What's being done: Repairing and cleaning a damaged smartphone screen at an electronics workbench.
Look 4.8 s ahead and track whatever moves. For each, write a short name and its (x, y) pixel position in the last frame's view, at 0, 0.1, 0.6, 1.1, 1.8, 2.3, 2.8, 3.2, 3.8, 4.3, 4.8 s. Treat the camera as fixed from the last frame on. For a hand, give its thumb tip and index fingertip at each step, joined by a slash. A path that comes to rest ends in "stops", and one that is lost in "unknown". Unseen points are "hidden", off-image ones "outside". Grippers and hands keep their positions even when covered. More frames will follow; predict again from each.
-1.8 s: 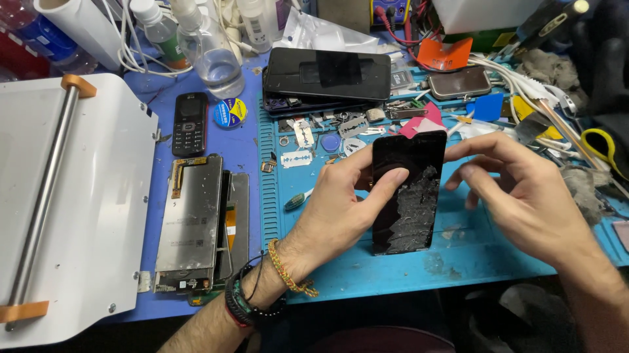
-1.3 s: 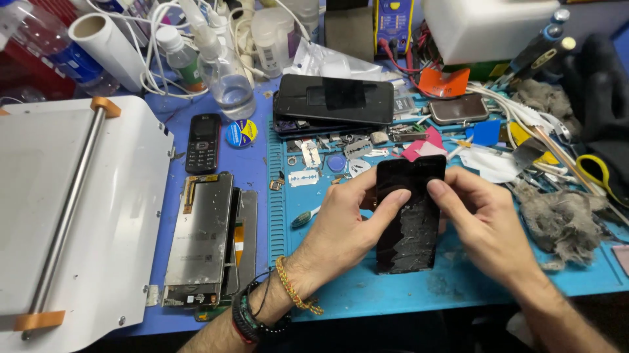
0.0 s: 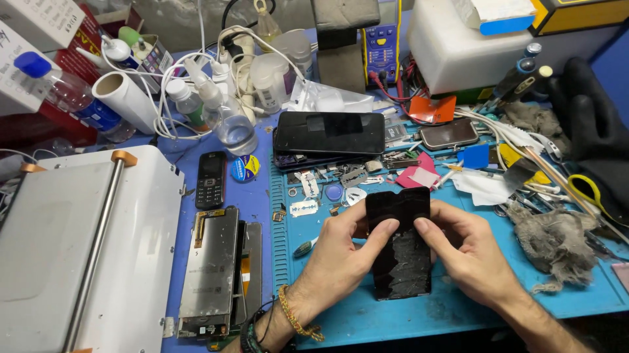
right hand: (418, 223)/(405, 222) (419, 226)/(404, 220) (417, 220)/(426, 237) (421, 225)/(403, 218) (429, 228)/(420, 221) (425, 228)/(420, 222) (425, 235)/(418, 225) (425, 230)/(417, 223) (420, 233)/(418, 231) (417, 241)/(412, 226) (419, 233)/(416, 233)

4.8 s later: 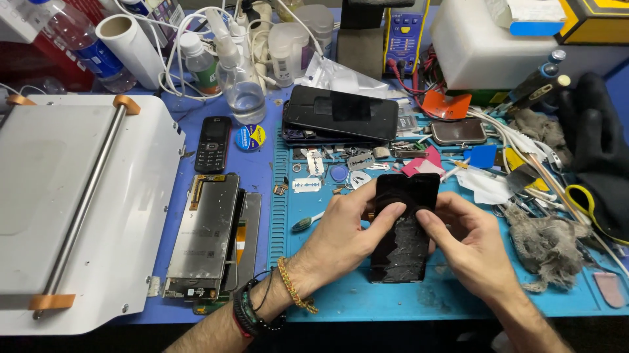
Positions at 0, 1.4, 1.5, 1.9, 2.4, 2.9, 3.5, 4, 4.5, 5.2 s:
right hand: (420, 214)/(417, 215) (423, 212)/(423, 218) (422, 217)/(420, 216) (430, 211)/(425, 216) (433, 207)/(429, 221) (444, 211)/(433, 220) (438, 214)/(429, 220) (442, 219)/(433, 219) (438, 222)/(429, 222) (433, 228)/(425, 225)

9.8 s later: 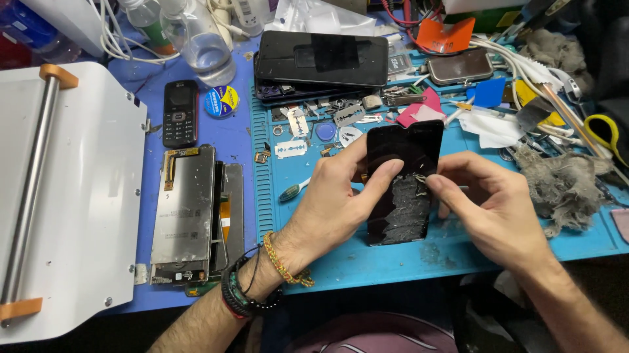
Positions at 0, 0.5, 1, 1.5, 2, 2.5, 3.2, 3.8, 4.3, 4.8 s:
left hand: (395, 164)/(399, 150) (394, 165)/(399, 145) (395, 164)/(400, 142) (395, 164)/(401, 144) (399, 164)/(402, 143) (396, 165)/(399, 150) (395, 165)/(401, 145) (394, 162)/(373, 190) (389, 159)/(361, 195) (385, 159)/(359, 192)
right hand: (430, 182)/(430, 178) (428, 185)/(427, 178) (417, 172)/(417, 165) (413, 175)/(411, 162) (410, 175)/(404, 153) (412, 176)/(401, 152) (417, 182)/(406, 157) (410, 178)/(410, 164) (404, 181)/(407, 160) (406, 176)/(407, 161)

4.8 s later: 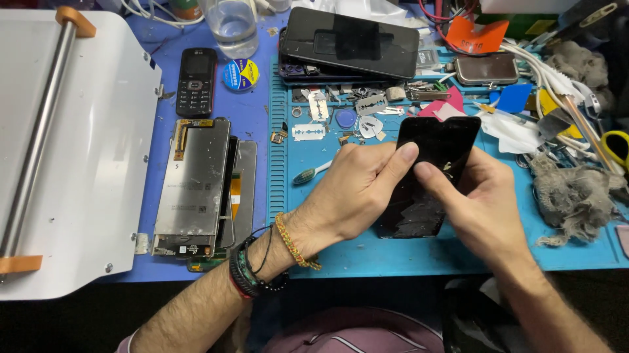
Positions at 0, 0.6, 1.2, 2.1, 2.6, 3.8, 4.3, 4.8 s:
left hand: (412, 150)/(379, 181) (410, 150)/(379, 183) (411, 151)/(381, 183) (414, 152)/(382, 185) (413, 155)/(382, 185) (427, 163)/(429, 152) (431, 163)/(433, 152) (430, 162)/(433, 148)
right hand: (423, 171)/(424, 157) (418, 177)/(422, 156) (426, 182)/(425, 154) (441, 178)/(440, 169) (447, 182)/(444, 172) (442, 178)/(438, 177) (440, 186)/(430, 178) (441, 187)/(428, 163)

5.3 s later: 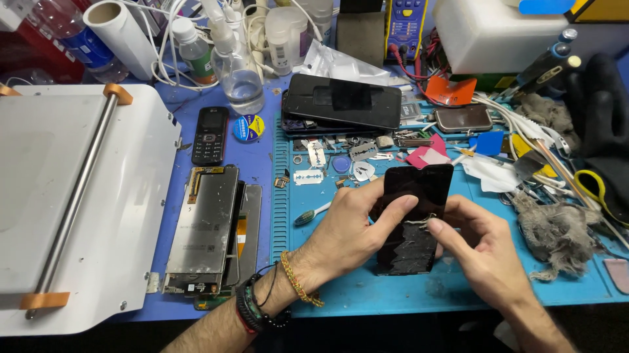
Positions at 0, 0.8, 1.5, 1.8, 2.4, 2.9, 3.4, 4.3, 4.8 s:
right hand: (429, 223)/(422, 215) (430, 218)/(429, 220) (434, 219)/(430, 217) (429, 220)/(425, 218) (434, 226)/(426, 221) (429, 226)/(428, 221) (433, 236)/(433, 233) (438, 233)/(437, 235) (443, 236)/(443, 228)

